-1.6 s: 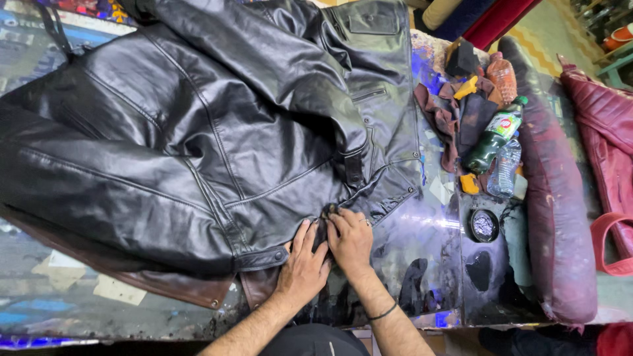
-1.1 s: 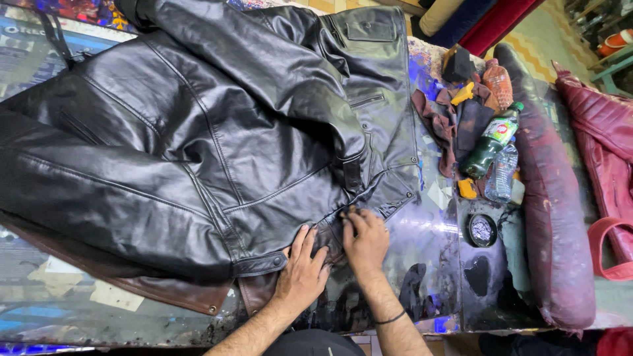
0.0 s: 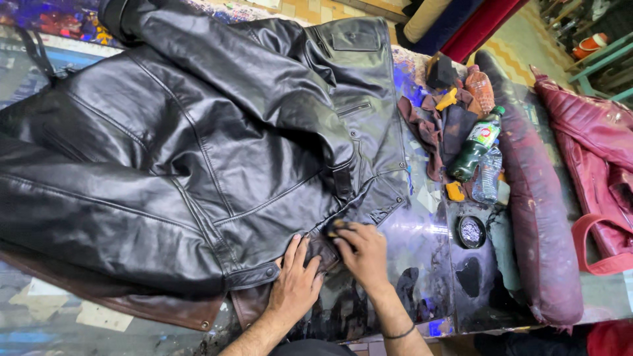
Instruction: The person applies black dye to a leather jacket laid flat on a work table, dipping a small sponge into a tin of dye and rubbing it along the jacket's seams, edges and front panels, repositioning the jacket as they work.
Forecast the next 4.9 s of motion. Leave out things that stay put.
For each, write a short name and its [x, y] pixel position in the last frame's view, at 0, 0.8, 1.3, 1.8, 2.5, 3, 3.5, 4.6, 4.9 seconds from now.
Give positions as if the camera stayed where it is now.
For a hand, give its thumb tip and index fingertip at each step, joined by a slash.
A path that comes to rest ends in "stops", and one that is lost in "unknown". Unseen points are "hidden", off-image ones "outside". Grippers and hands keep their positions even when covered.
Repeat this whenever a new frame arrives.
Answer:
small dye-stained sponge: [335, 227] [348, 210] [349, 206] [326, 234] [320, 232] [317, 237] [316, 235] [335, 249] [336, 231]
left hand: [321, 277]/[318, 258] [320, 277]/[317, 258] [321, 276]/[318, 258] [319, 276]/[313, 248] [318, 273]/[308, 240] stops
right hand: [339, 240]/[342, 230] [348, 220]/[350, 214] [342, 218]/[345, 213] [342, 242]/[331, 234] [334, 243]/[321, 238] [334, 247]/[320, 242] [336, 243]/[319, 237] [356, 257]/[343, 249] [344, 242]/[338, 235]

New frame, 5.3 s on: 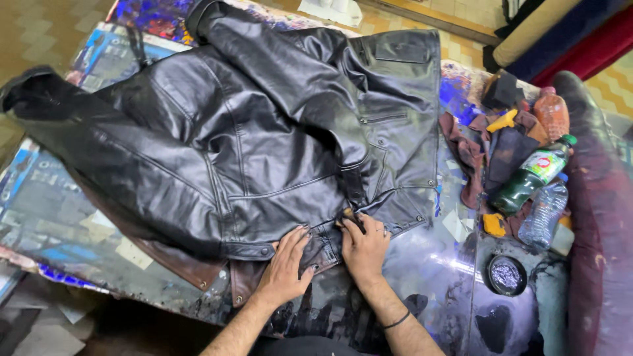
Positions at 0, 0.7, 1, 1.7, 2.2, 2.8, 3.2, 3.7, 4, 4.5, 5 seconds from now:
small dye-stained sponge: [347, 216] [362, 239] [368, 241] [342, 241] [347, 201] [339, 212] [352, 228] [373, 214] [348, 221] [365, 221] [391, 231]
left hand: [310, 269]/[307, 234] [324, 227]/[316, 201] [361, 185]/[361, 154] [332, 187]/[314, 162] [325, 179]/[318, 176] [327, 179]/[320, 173] [328, 182]/[319, 172] [323, 260]/[318, 233] [305, 280]/[299, 247] stops
right hand: [339, 234]/[339, 224] [358, 256]/[361, 246] [365, 259]/[370, 248] [345, 259]/[346, 248] [356, 217]/[345, 204] [352, 224]/[340, 215] [358, 243]/[353, 232] [366, 225]/[371, 219] [343, 233]/[346, 227] [367, 237]/[367, 228] [406, 241]/[395, 236]

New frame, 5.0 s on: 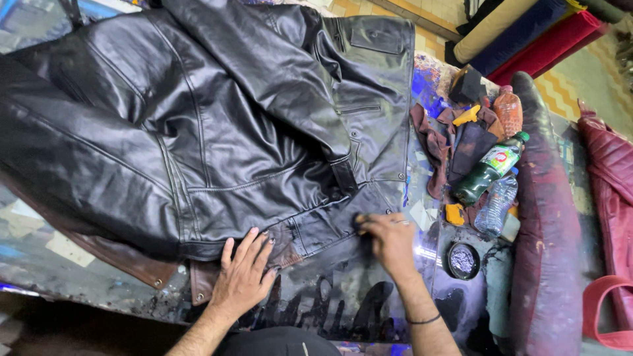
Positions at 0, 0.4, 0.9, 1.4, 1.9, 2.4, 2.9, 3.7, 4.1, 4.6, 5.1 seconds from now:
small dye-stained sponge: [360, 221] [373, 209] [359, 199] [354, 205] [297, 233] [335, 238] [311, 239] [376, 209] [326, 236] [378, 217] [379, 217]
right hand: [374, 231]/[364, 225] [370, 226]/[366, 221] [365, 210]/[363, 202] [349, 224]/[344, 217] [319, 242]/[303, 234] [349, 251]/[341, 242] [323, 257]/[312, 246] [376, 221]/[373, 216] [331, 252]/[323, 243] [383, 232]/[376, 223] [377, 230]/[372, 224]

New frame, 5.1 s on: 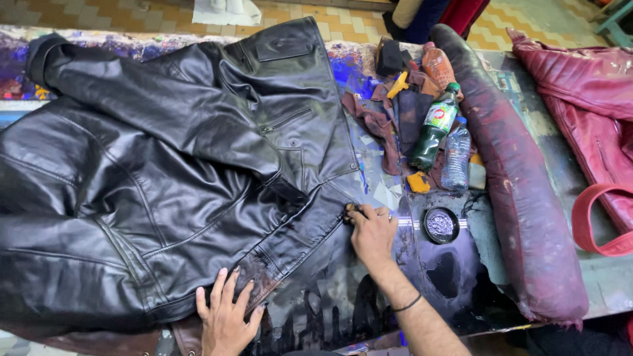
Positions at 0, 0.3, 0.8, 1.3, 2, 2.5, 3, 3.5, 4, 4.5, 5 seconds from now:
black leather jacket: [153, 190] [153, 190] [153, 190] [153, 190] [153, 190] [171, 184] [228, 155] [264, 145] [286, 139] [207, 174] [195, 182]
small dye-stained sponge: [350, 211] [360, 202] [341, 214] [310, 244] [346, 191] [366, 186] [458, 231] [447, 261] [440, 262] [385, 285] [389, 291]
left hand: [262, 308]/[250, 284] [263, 307]/[251, 282] [263, 306]/[252, 282] [261, 309]/[250, 284] [264, 309]/[255, 284] [250, 305]/[253, 280] [296, 251]/[292, 244] [338, 216]/[331, 202] [311, 274]/[312, 238] [301, 282]/[304, 265] [301, 324]/[305, 316]
right hand: [352, 224]/[346, 220] [358, 217]/[356, 211] [342, 226]/[340, 219] [318, 261]/[307, 255] [355, 201]/[351, 195] [368, 203]/[370, 194] [457, 243]/[456, 234] [445, 274]/[442, 263] [433, 276]/[434, 267] [388, 288]/[389, 272] [401, 290]/[402, 273]

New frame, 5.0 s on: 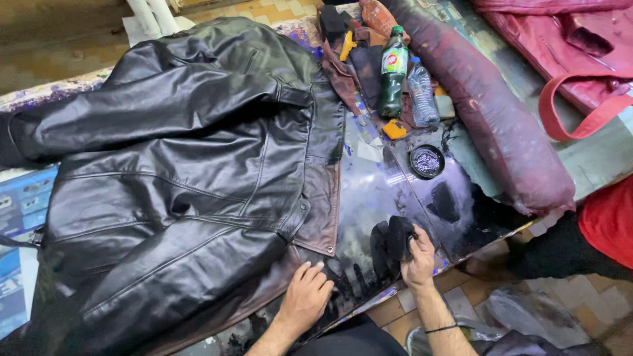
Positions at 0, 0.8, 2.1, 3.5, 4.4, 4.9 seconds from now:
black leather jacket: [188, 188] [193, 167] [193, 167] [193, 167] [193, 167] [200, 165]
small dye-stained sponge: [400, 235] [322, 176] [313, 177] [318, 165] [309, 157] [304, 186]
left hand: [330, 291]/[332, 283] [332, 225]/[315, 196] [328, 228]/[294, 195] [325, 231]/[296, 199] [325, 231]/[296, 200] [293, 228]/[271, 192]
right hand: [409, 231]/[406, 216] [334, 177]/[324, 172] [323, 183]/[317, 176] [320, 177]/[319, 168] [311, 171]/[306, 166] [310, 186]/[306, 179]

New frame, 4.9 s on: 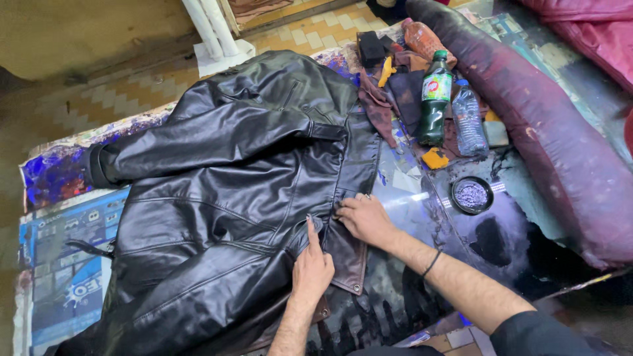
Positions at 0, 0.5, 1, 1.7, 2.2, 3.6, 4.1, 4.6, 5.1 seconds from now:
black leather jacket: [232, 203] [232, 206] [227, 210] [209, 215] [204, 218] [180, 234] [172, 243] [169, 251] [166, 255]
small dye-stained sponge: [337, 213] [335, 213] [333, 218] [352, 231] [357, 231] [326, 248] [335, 228] [333, 239] [336, 262]
left hand: [324, 254]/[304, 217] [324, 250]/[304, 214] [320, 248]/[304, 213] [320, 256]/[320, 223] [318, 248]/[324, 233] [311, 238]/[316, 218] [312, 237]/[316, 218] [313, 237]/[318, 220] [317, 253]/[320, 237]
right hand: [343, 213]/[340, 206] [336, 226]/[334, 218] [335, 229]/[330, 221] [355, 245]/[352, 237] [361, 245]/[361, 236] [329, 254]/[327, 246] [337, 241]/[336, 234] [340, 249]/[336, 242] [343, 267]/[338, 260]

